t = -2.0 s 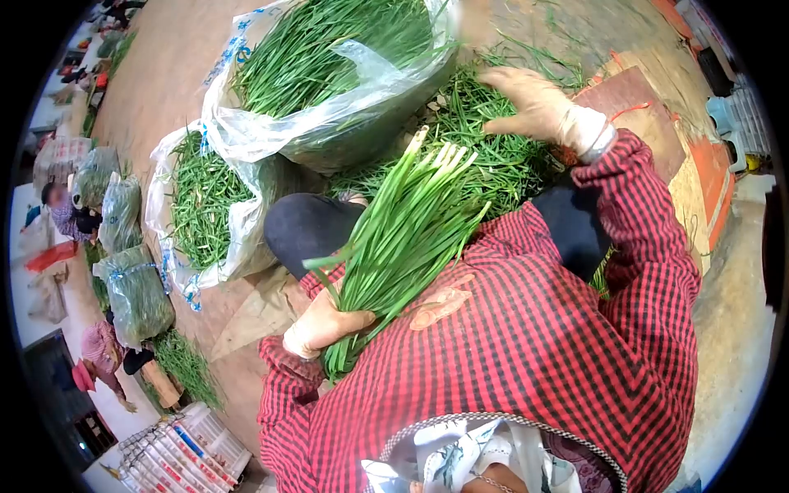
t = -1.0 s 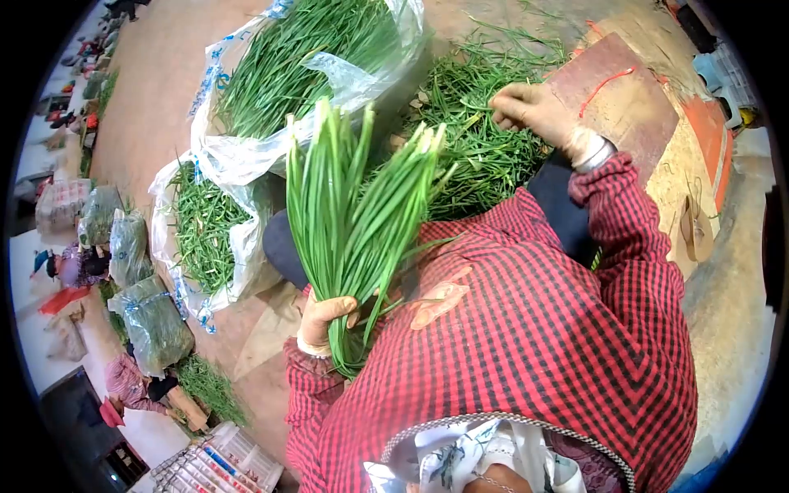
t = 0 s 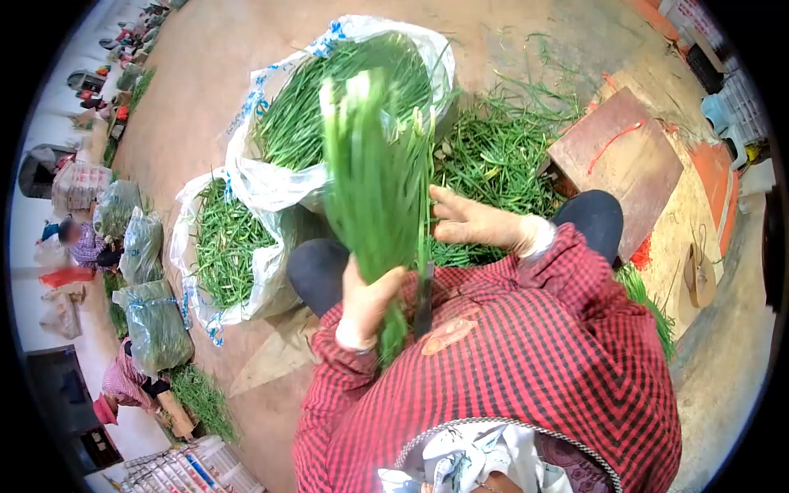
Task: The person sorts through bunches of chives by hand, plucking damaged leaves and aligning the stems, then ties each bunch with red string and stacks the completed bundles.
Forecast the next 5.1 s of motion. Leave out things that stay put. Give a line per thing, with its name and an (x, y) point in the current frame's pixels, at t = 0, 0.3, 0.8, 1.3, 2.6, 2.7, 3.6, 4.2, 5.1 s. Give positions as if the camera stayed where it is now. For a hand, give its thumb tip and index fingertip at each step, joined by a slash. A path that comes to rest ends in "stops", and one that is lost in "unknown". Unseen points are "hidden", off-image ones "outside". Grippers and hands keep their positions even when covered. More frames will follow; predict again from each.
bunch of green chives: (376, 203) (474, 153) (506, 166) (490, 180) (527, 181) (526, 179) (434, 245) (456, 233) (354, 182)
left hand: (400, 268)/(382, 236) (493, 235)/(454, 170) (464, 150)/(413, 114) (427, 155)/(417, 138) (361, 167)/(355, 155) (382, 180)/(362, 160) (406, 184)/(435, 142) (468, 172)/(467, 127) (226, 123)/(234, 100)
right hand: (438, 229)/(427, 181) (463, 168)/(451, 154) (509, 205)/(501, 162) (499, 219)/(489, 180) (540, 227)/(530, 188) (541, 224)/(528, 185) (467, 221)/(453, 186) (385, 130)/(376, 116) (487, 121)/(477, 113)

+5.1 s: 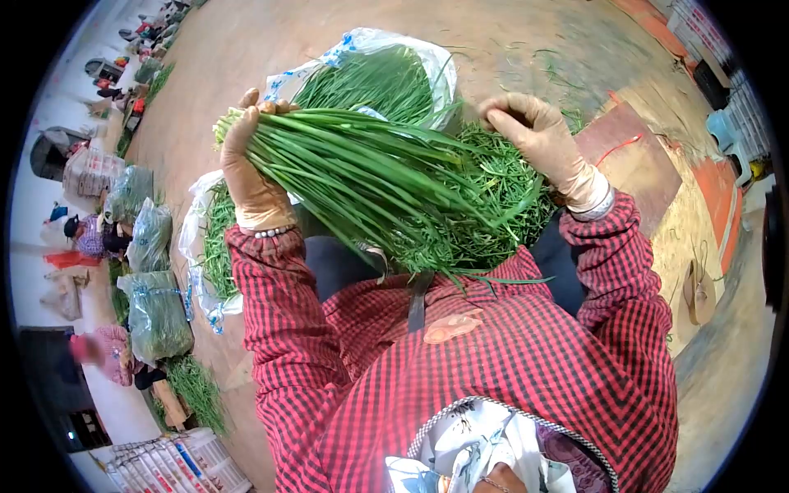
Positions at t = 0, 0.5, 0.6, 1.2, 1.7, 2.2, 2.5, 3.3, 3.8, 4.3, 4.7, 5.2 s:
bunch of green chives: (364, 173) (393, 162) (413, 136) (636, 71) (609, 158) (613, 146) stops
thick bunch of green chives: hidden hidden hidden hidden hidden hidden hidden hidden (284, 148) (288, 135) (311, 91) (304, 100)
left hand: (249, 113)/(257, 93) (342, 92)/(332, 71) (380, 85)/(364, 58) (571, 62)/(560, 43) (300, 177)/(295, 172) (289, 168)/(256, 178) (292, 194)/(265, 189) (288, 200)/(269, 190) (254, 175)/(255, 167) (263, 147)/(265, 138) (299, 156)/(293, 145) (314, 101)/(299, 87)
right hand: (490, 125)/(481, 118) (463, 188)/(459, 168) (469, 174)/(465, 118) (625, 96)/(632, 49) (598, 154)/(615, 129) (343, 132)/(317, 106) (317, 160)/(287, 137) (289, 167)/(284, 163) (292, 148)/(270, 128) (290, 144)/(265, 125) (300, 63)/(302, 37) (299, 113)/(271, 91)

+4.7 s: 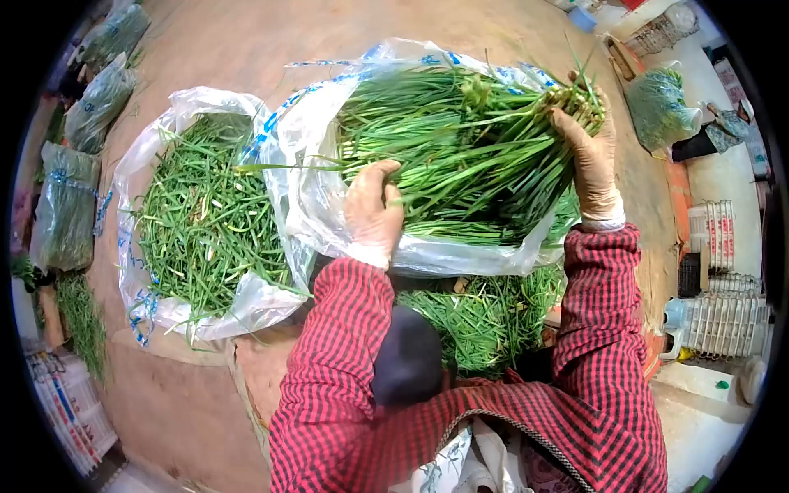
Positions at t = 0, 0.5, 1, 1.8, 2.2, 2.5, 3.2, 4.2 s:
thick bunch of green chives: (512, 150) (501, 159) (618, 141) (687, 445) (575, 377) (571, 395) (548, 360) (578, 340)
left hand: (391, 186)/(397, 167) (501, 165)/(488, 114) (439, 173)/(431, 140) (676, 457)/(702, 328) (586, 358)/(599, 348) (564, 367)/(577, 368) (607, 388)/(614, 392) (575, 351)/(593, 363)
right hand: (550, 115)/(566, 79) (487, 173)/(485, 103) (710, 127)/(702, 110) unknown

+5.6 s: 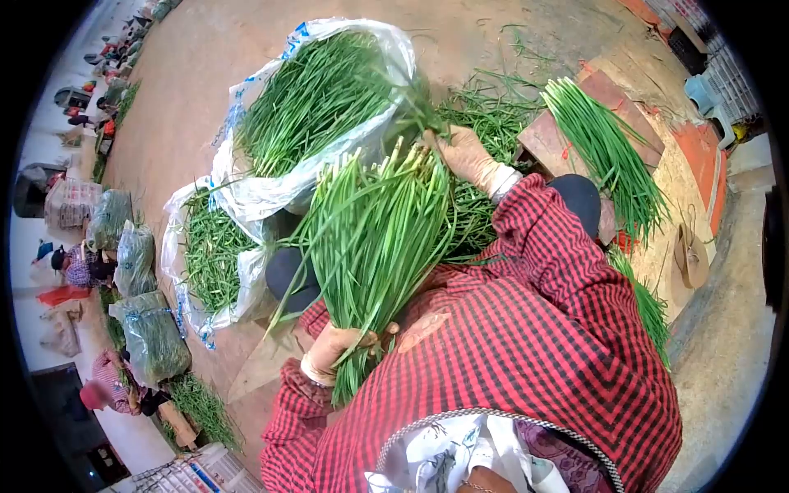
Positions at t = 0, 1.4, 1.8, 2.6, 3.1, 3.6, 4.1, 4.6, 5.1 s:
thick bunch of green chives: (370, 259) (357, 271) (359, 275) (378, 266) (380, 269) (385, 270) (366, 273) (378, 268) (380, 274)
left hand: (370, 339)/(380, 317) (362, 346)/(368, 324) (364, 351)/(367, 329) (380, 342)/(380, 322) (376, 344)/(377, 322) (375, 345)/(378, 317) (362, 347)/(364, 320) (367, 341)/(364, 307) (351, 336)/(345, 288)
right hand: (425, 135)/(420, 131) (432, 210)/(428, 199) (485, 147)/(489, 141) (412, 213)/(421, 192) (459, 161)/(461, 147) (420, 249)/(421, 239) (502, 177)/(507, 161) (427, 186)/(431, 162) (438, 206)/(438, 207)

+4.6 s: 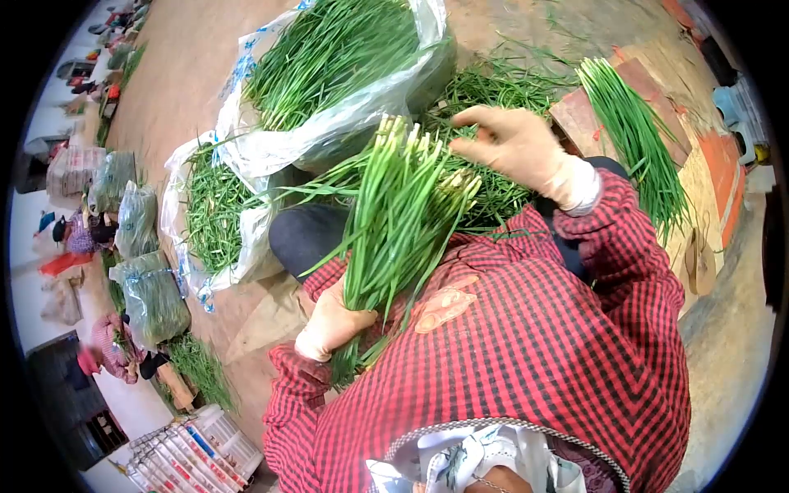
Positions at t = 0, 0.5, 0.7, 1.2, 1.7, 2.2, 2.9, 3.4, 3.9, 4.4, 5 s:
thick bunch of green chives: (394, 234) (396, 241) (390, 248) (396, 256) (369, 229) (359, 234) (363, 249) (370, 250) (372, 251) (384, 257) (382, 247)
left hand: (377, 313)/(376, 275) (360, 307)/(357, 253) (346, 303)/(347, 250) (348, 307)/(362, 252) (311, 291)/(322, 235) (305, 290)/(314, 239) (311, 294)/(320, 249) (313, 291)/(316, 253) (317, 293)/(316, 257) (318, 289)/(328, 257) (324, 290)/(322, 248)
right hand: (460, 148)/(464, 123) (469, 172)/(467, 173) (511, 136)/(516, 129) (393, 185)/(391, 182) (532, 79)/(521, 80) (407, 215)/(421, 201) (395, 230)/(390, 214) (484, 135)/(489, 115) (431, 183)/(440, 185) (371, 177)/(392, 168) (501, 151)/(512, 147)

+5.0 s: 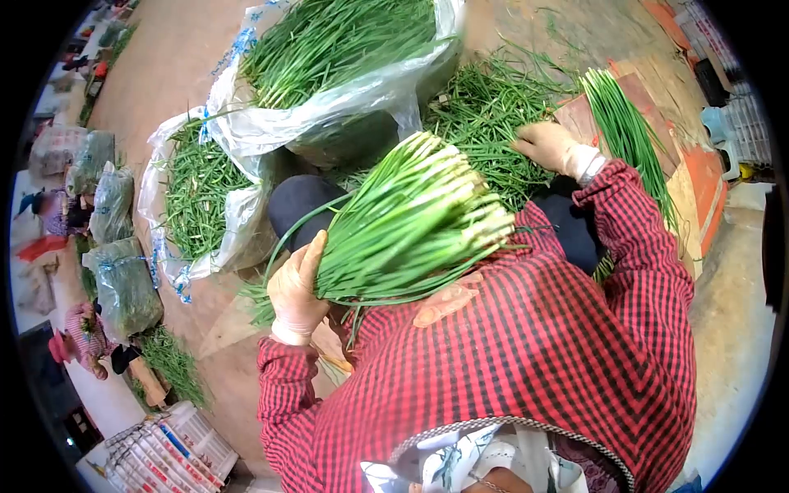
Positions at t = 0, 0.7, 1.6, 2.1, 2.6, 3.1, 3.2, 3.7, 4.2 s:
thick bunch of green chives: (388, 234) (389, 196) (423, 236) (430, 232) (437, 239) (395, 198) (382, 181) (449, 136) (518, 87)
left hand: (322, 279)/(325, 232) (384, 290)/(378, 254) (402, 310)/(405, 258) (392, 311)/(402, 270) (401, 310)/(407, 259) (382, 288)/(384, 256) (379, 271)/(380, 244) (458, 236)/(478, 204) (326, 131)/(388, 90)
right hand: (510, 147)/(519, 144) (491, 105)/(485, 80) (457, 179)/(458, 151) (543, 113)/(538, 98) (429, 180)/(425, 160) (535, 97)/(531, 103) (524, 126)/(512, 145) (498, 125)/(429, 144) (547, 139)/(502, 115)

